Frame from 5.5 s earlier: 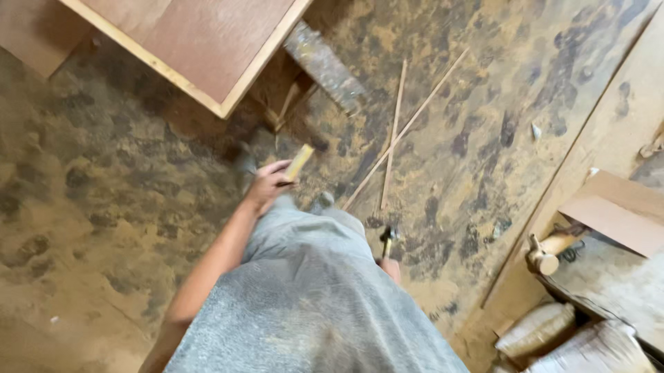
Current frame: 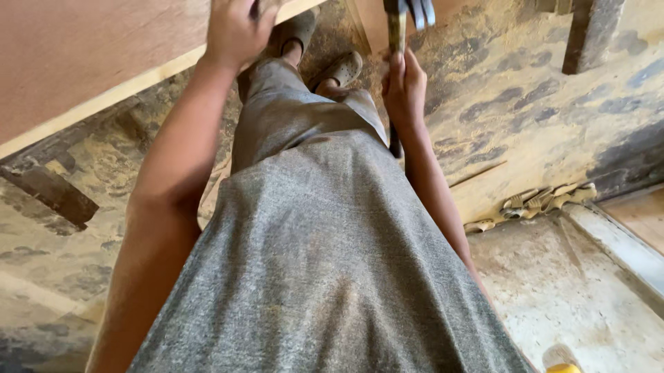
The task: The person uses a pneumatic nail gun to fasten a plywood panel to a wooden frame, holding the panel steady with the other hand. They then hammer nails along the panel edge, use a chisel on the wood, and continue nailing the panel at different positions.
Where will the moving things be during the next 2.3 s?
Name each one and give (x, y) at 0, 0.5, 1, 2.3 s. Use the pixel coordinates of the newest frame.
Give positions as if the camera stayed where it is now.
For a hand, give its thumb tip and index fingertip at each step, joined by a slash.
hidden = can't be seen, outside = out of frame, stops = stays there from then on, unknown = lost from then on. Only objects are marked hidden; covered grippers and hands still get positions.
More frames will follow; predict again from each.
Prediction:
claw hammer: (396, 44) (380, 57) (339, 37) outside
right hand: (396, 47)/(381, 57) (387, 72)/(377, 75) (341, 53)/(349, 58) outside

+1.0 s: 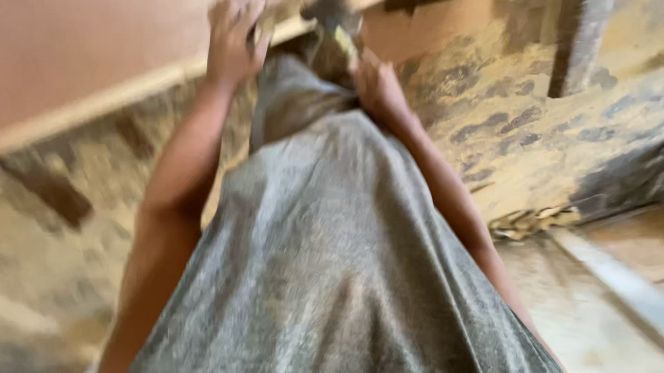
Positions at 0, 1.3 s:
claw hammer: (348, 48) outside
right hand: (349, 63)/(356, 68) outside

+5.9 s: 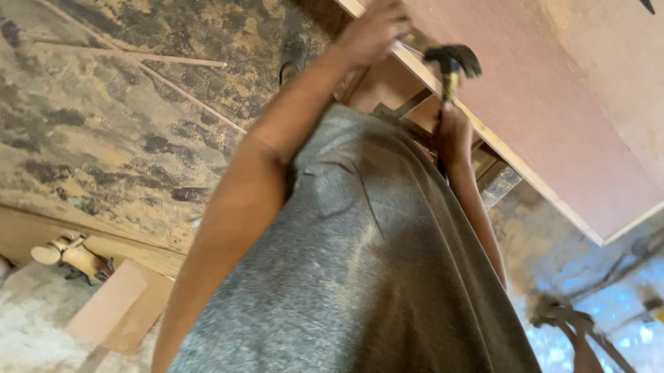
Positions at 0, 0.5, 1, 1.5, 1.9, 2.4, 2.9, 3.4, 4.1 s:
claw hammer: (449, 89) (386, 34) (383, 13) outside outside outside outside outside outside
small wooden block: (413, 39) (374, 6) outside outside outside outside outside outside hidden
right hand: (440, 99)/(437, 109) (384, 28)/(382, 53) (375, 18)/(371, 44) (341, 1)/(344, 10) outside/(342, 9) outside outside outside outside

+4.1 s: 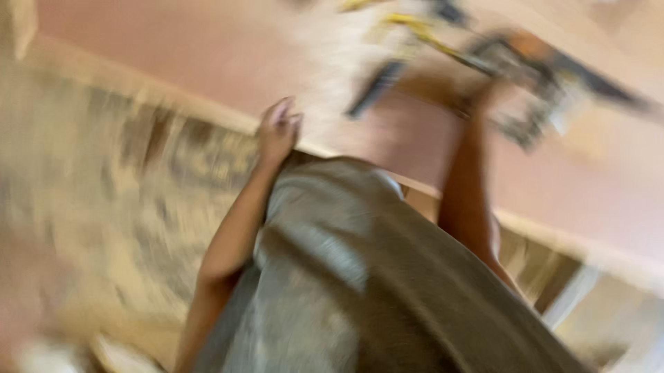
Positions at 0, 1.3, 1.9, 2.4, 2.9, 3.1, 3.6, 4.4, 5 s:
pneumatic nail gun: (524, 98) outside (105, 40) (119, 40) (136, 51) (146, 57) (182, 79) (234, 110) (261, 117)
yellow coiled air hose: (405, 23) outside outside outside outside outside outside (250, 34) (269, 41)
left hand: (293, 114)/(287, 95) (189, 90)/(187, 86) (117, 55)/(130, 59) (131, 57)/(147, 65) (157, 64)/(163, 80) (168, 72)/(171, 86) (199, 92)/(196, 103) (242, 123)/(239, 124) (266, 127)/(260, 131)
right hand: (511, 62)/(527, 60) (316, 18)/(322, 7) (72, 23)/(80, 23) (83, 24)/(91, 23) (90, 41)/(96, 43) (102, 49)/(108, 51) (143, 74)/(148, 74) (210, 106)/(215, 104) (249, 113)/(250, 113)

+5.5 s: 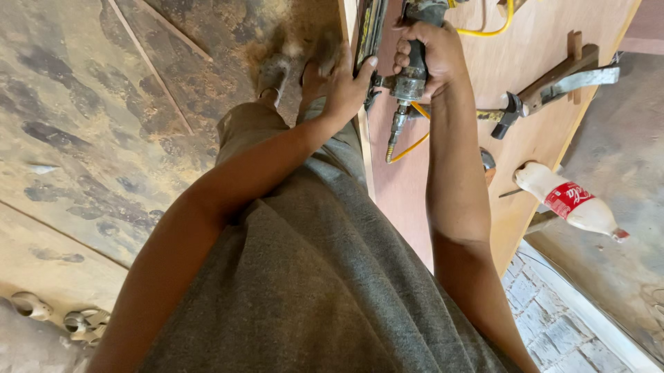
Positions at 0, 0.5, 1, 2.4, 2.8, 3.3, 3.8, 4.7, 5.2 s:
pneumatic nail gun: (400, 47) (398, 77) (398, 102) (398, 174) (394, 191) (384, 108) (385, 100) (386, 197) (388, 210)
yellow coiled air hose: (496, 27) (457, 65) (461, 87) (378, 228) (375, 239) (404, 171) (405, 161) (385, 251) (380, 265)
left hand: (377, 54)/(345, 34) (373, 88)/(347, 71) (373, 116)/(348, 97) (372, 189)/(365, 176) (372, 201)/(367, 193) (363, 103)/(352, 85) (363, 93)/(352, 79) (365, 194)/(361, 182) (368, 206)/(361, 194)
right hand: (409, 32)/(401, 29) (405, 71)/(398, 65) (401, 102)/(395, 98) (398, 187)/(393, 181) (393, 204)/(391, 197) (392, 92)/(390, 94) (394, 82)/(391, 82) (387, 207)/(387, 204) (388, 222)/(385, 216)

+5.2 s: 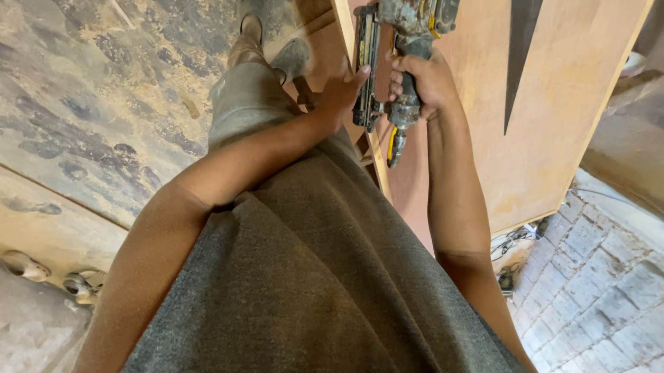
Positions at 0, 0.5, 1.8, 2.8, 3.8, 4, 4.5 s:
pneumatic nail gun: (399, 60) (405, 96) (395, 173) (382, 263) (352, 313) (356, 326) (361, 314)
yellow coiled air hose: (391, 145) (391, 170) (408, 137) (314, 123) (327, 236) (321, 253) (327, 254)
left hand: (368, 66)/(359, 59) (374, 103)/(367, 91) (369, 179)/(371, 172) (316, 177)/(326, 176) (310, 280)/(319, 269) (326, 312)/(344, 312) (329, 306)/(335, 311)
right hand: (398, 62)/(393, 57) (403, 105)/(397, 101) (391, 183)/(389, 180) (369, 280)/(381, 261) (336, 322)/(346, 315) (343, 323)/(355, 313) (347, 310)/(355, 302)

